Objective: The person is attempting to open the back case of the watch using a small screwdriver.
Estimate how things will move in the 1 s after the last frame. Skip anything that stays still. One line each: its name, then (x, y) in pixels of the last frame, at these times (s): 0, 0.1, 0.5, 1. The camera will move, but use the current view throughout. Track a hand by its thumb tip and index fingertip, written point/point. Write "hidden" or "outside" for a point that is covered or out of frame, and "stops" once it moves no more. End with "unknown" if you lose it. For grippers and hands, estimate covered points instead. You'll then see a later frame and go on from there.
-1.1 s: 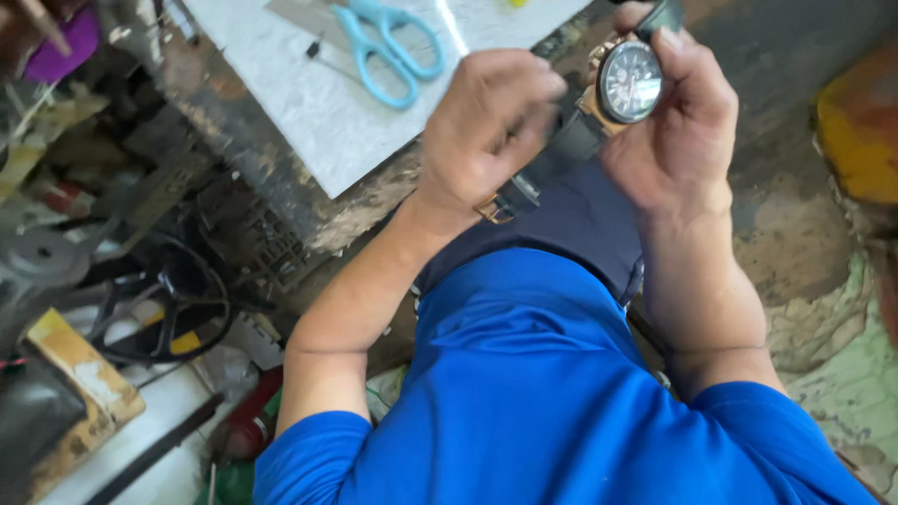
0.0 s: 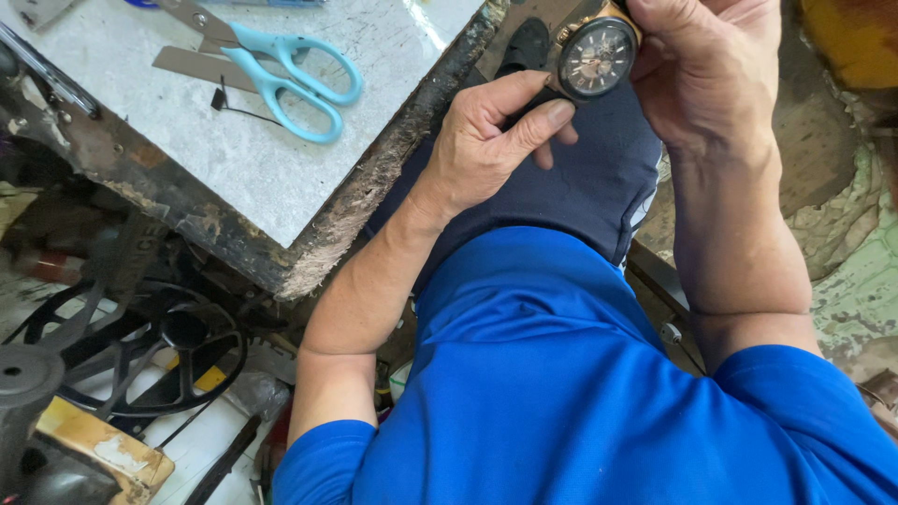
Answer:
gold wristwatch with black strap: (595, 58) (594, 55) (568, 101) (662, 61)
left hand: (567, 118)/(582, 111) (565, 122)/(580, 117) (549, 160)/(488, 170) outside/(579, 13)
right hand: (632, 1)/(645, 6) outside/(665, 18) (613, 136)/(604, 37) (692, 108)/(699, 12)

